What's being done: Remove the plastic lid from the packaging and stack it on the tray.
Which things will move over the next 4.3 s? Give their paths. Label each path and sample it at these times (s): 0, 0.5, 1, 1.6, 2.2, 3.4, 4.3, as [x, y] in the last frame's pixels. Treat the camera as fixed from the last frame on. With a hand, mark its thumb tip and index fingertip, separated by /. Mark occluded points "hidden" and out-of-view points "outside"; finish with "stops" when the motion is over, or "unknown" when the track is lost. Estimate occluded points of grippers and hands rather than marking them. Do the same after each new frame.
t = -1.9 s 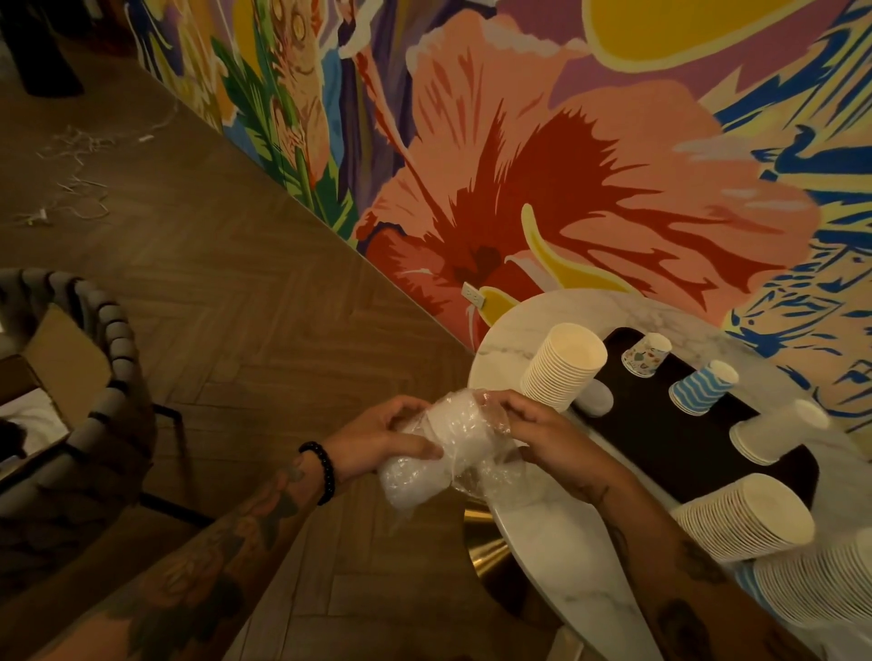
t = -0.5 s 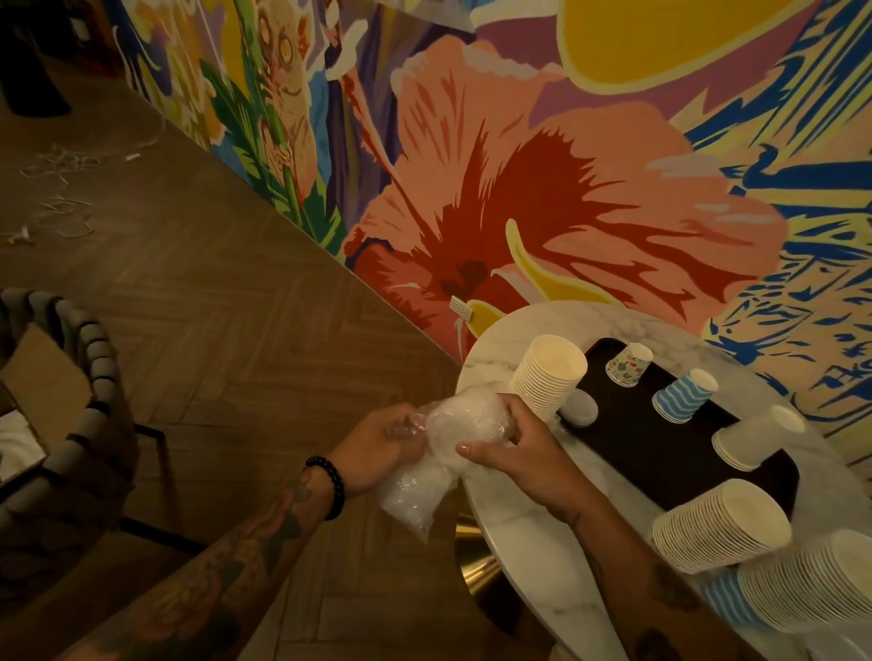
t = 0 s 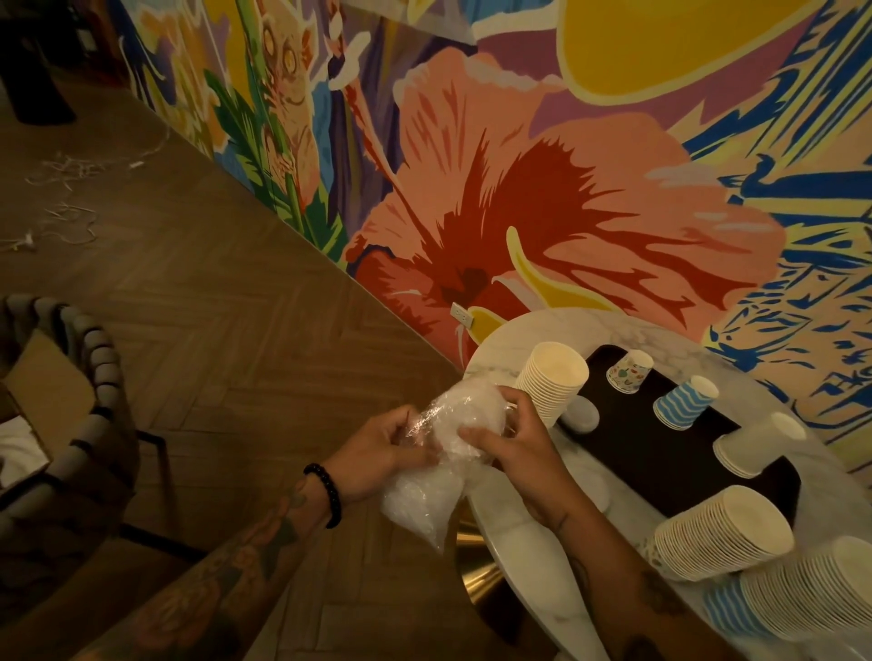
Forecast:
clear plastic sleeve: [439, 463] [449, 459] [452, 463] [447, 456] [442, 448] [441, 447] [636, 619]
stack of translucent plastic lids: [467, 416] [464, 408] [457, 419] [460, 403] [468, 384] [458, 386] [585, 492]
stack of translucent plastic lids: [421, 497] [439, 495] [449, 490] [446, 495] [432, 487] [425, 473] [623, 646]
left hand: [442, 459]/[433, 444] [427, 399]/[440, 404] [432, 388]/[432, 395] [428, 436]/[425, 418] [421, 407]/[429, 414] [444, 408]/[415, 360] [578, 489]/[562, 484]
right hand: [460, 431]/[484, 387] [454, 435]/[479, 375] [448, 449]/[457, 384] [448, 432]/[474, 372] [455, 405]/[495, 354] [444, 417]/[483, 361] [680, 575]/[669, 559]

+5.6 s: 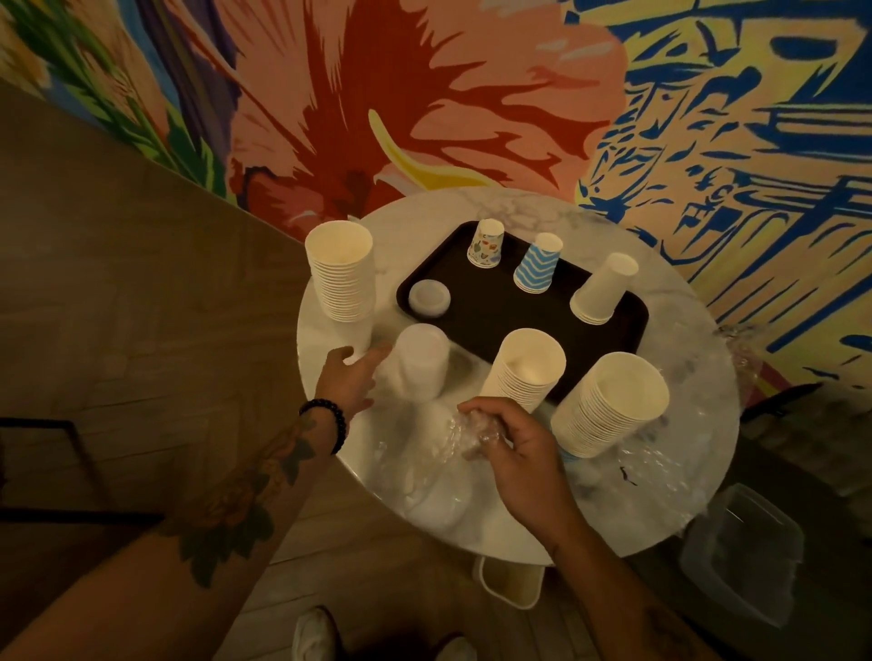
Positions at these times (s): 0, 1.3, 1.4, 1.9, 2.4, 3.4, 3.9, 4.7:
clear plastic sleeve: [439, 457] [329, 433] [330, 428] [343, 425] [349, 418] [353, 408] [355, 410] [302, 416]
stack of translucent plastic lids: [439, 491] [296, 454] [305, 437] [324, 425] [332, 425] [344, 414] [351, 421] [398, 408]
left hand: [388, 343]/[360, 349] [302, 424]/[322, 422] [301, 417]/[325, 414] [313, 411]/[324, 406] [320, 371]/[346, 398] [346, 419]/[335, 406] [322, 439]/[319, 424] [270, 364]/[280, 351]
right hand: [477, 420]/[460, 410] [347, 395]/[307, 389] [334, 400]/[314, 396] [372, 390]/[364, 417] [371, 404]/[370, 399] [360, 433]/[367, 387] [362, 427]/[376, 388] [402, 405]/[417, 395]

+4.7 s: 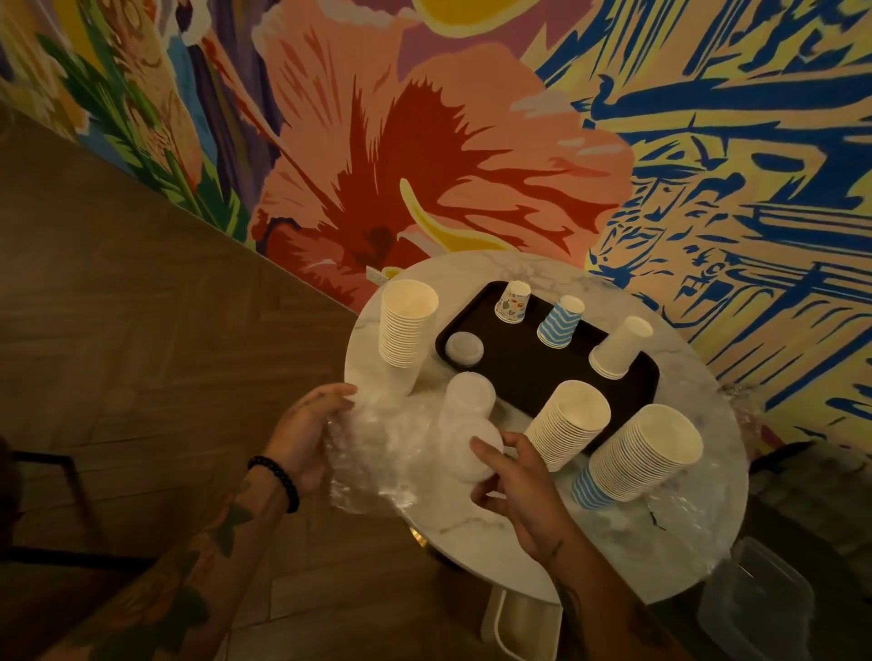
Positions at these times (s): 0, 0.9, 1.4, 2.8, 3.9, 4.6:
clear plastic sleeve: [379, 452] [426, 484] [426, 484] [324, 429] [370, 366] [345, 368]
stack of translucent plastic lids: [470, 447] [476, 376] stops
left hand: [351, 403]/[360, 392] [450, 413]/[438, 380] [456, 410]/[448, 387] [257, 421]/[262, 391] [281, 314]/[294, 327] [294, 292]/[311, 296]
right hand: [471, 445]/[479, 436] [482, 361]/[499, 372] [477, 364]/[493, 377] [392, 399]/[376, 404] [452, 406]/[473, 365] [434, 486]/[428, 423]

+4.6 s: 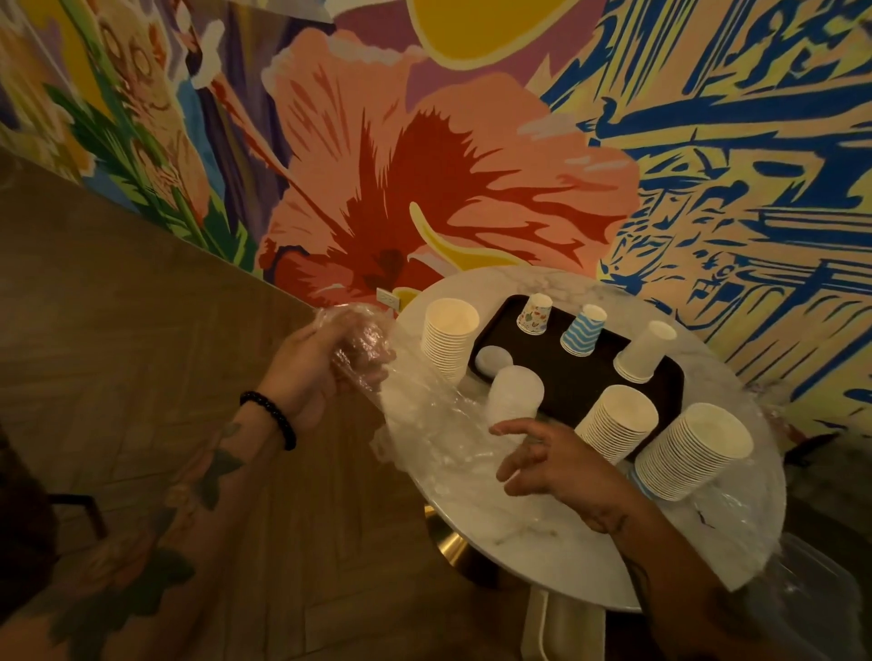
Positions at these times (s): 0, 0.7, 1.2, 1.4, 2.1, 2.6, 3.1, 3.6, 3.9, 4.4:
clear plastic sleeve: [409, 384] [421, 376] [408, 358] [416, 355] [456, 431] [530, 386] [721, 394] [842, 457] [814, 468] [759, 471]
left hand: [361, 315]/[372, 318] [342, 314]/[356, 311] [286, 290]/[298, 299] [290, 287]/[307, 293] [434, 286]/[428, 295] [505, 450]/[517, 452] [644, 425]/[659, 457] [815, 525]/[787, 498] [806, 516]/[778, 497] [743, 503]/[719, 514]
right hand: [503, 494]/[489, 434] [454, 408]/[454, 432] [489, 436]/[484, 424] [510, 444]/[506, 437] [441, 331]/[452, 324] [561, 288]/[576, 295] [853, 275]/[839, 273] outside [818, 433]/[829, 405] [751, 442]/[760, 429]

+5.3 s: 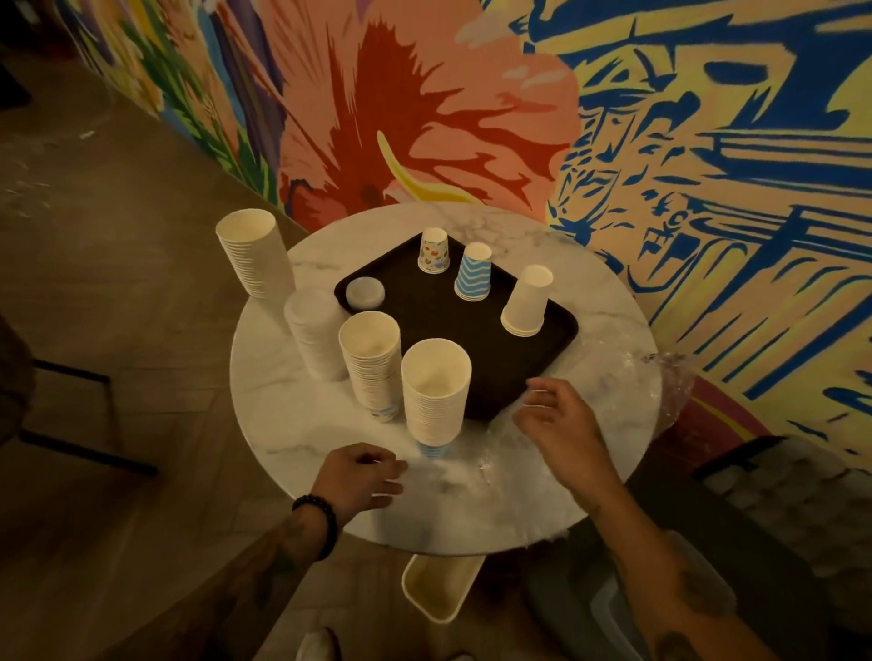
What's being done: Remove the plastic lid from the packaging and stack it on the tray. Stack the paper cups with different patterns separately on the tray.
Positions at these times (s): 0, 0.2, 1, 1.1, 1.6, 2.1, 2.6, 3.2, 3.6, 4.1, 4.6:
tall stack of blue zigzag paper cups: [436, 393] [434, 391] [456, 380] [468, 364] [427, 381] [381, 231] [272, 192] [383, 108] [418, 146] [388, 174] [385, 181]
blue zigzag paper cup: hidden hidden hidden hidden hidden hidden hidden outside [441, 74] [474, 195] [457, 247]
left hand: [405, 466]/[398, 463] [398, 463]/[396, 436] [405, 456]/[426, 401] [411, 431]/[435, 382] [384, 307]/[497, 254] [330, 293]/[365, 178] [268, 197]/[307, 191] [391, 79]/[406, 120] [431, 124]/[431, 158] [406, 162]/[390, 196] [401, 171]/[385, 200]
right hand: [515, 415]/[525, 382] [427, 444]/[468, 389] [426, 418]/[488, 380] [444, 403]/[490, 366] [454, 396]/[452, 368] [462, 215]/[487, 209] [341, 53]/[356, 61] [432, 2]/outside [483, 81]/[497, 74] [481, 206]/[507, 192] [458, 246]/[483, 226]

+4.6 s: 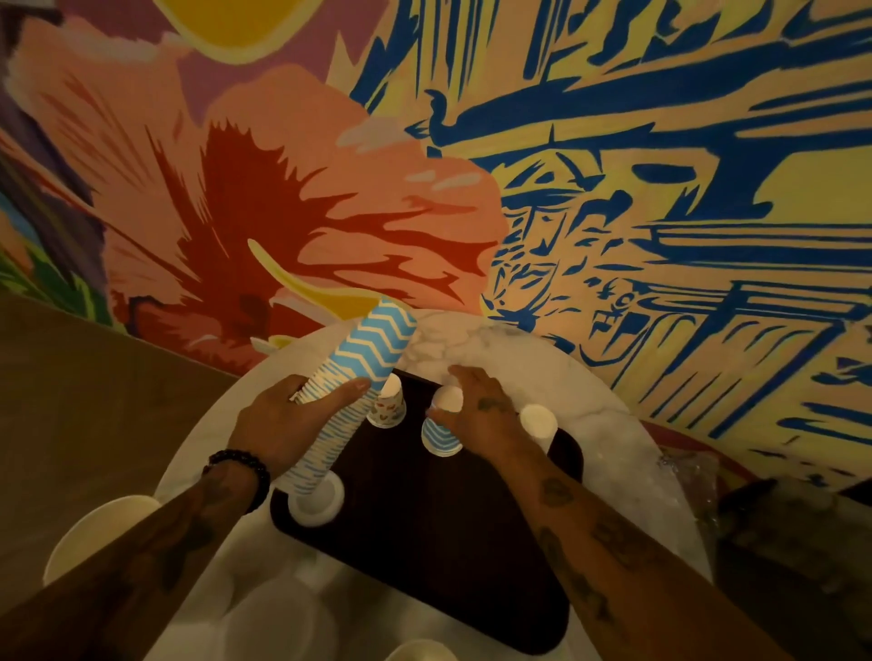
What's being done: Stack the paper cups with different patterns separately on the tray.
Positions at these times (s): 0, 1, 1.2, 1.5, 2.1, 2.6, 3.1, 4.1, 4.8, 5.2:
tall stack of blue zigzag paper cups: [343, 395] [347, 402] [331, 400] [330, 400] [349, 404] [359, 414] [339, 407] [357, 418] [345, 414] [335, 412]
blue zigzag paper cup: [377, 339] [447, 310] [456, 333] [451, 393] [445, 422] [445, 422] [445, 422] hidden hidden hidden
blue zigzag paper cup: hidden [377, 353] [359, 349] [354, 345] [375, 353] [404, 362] [460, 350] [443, 431] stops
blue zigzag paper cup: hidden hidden hidden hidden hidden hidden [368, 359] [395, 369] [451, 324] [451, 385]
left hand: [366, 378]/[335, 400] [370, 385]/[337, 402] [352, 381]/[324, 406] [346, 378]/[321, 405] [366, 385]/[338, 404] [391, 396]/[356, 400] [357, 390]/[328, 403] [388, 405]/[351, 397] [362, 397]/[332, 397] [353, 394]/[325, 401]
right hand: [433, 408]/[451, 369] [475, 278]/[480, 280] [468, 306]/[484, 298] [445, 386]/[463, 363] [434, 324]/[432, 331] [418, 320]/[424, 322] [458, 328]/[476, 314] [402, 324]/[416, 335] [472, 286]/[483, 286] [438, 372]/[463, 353]

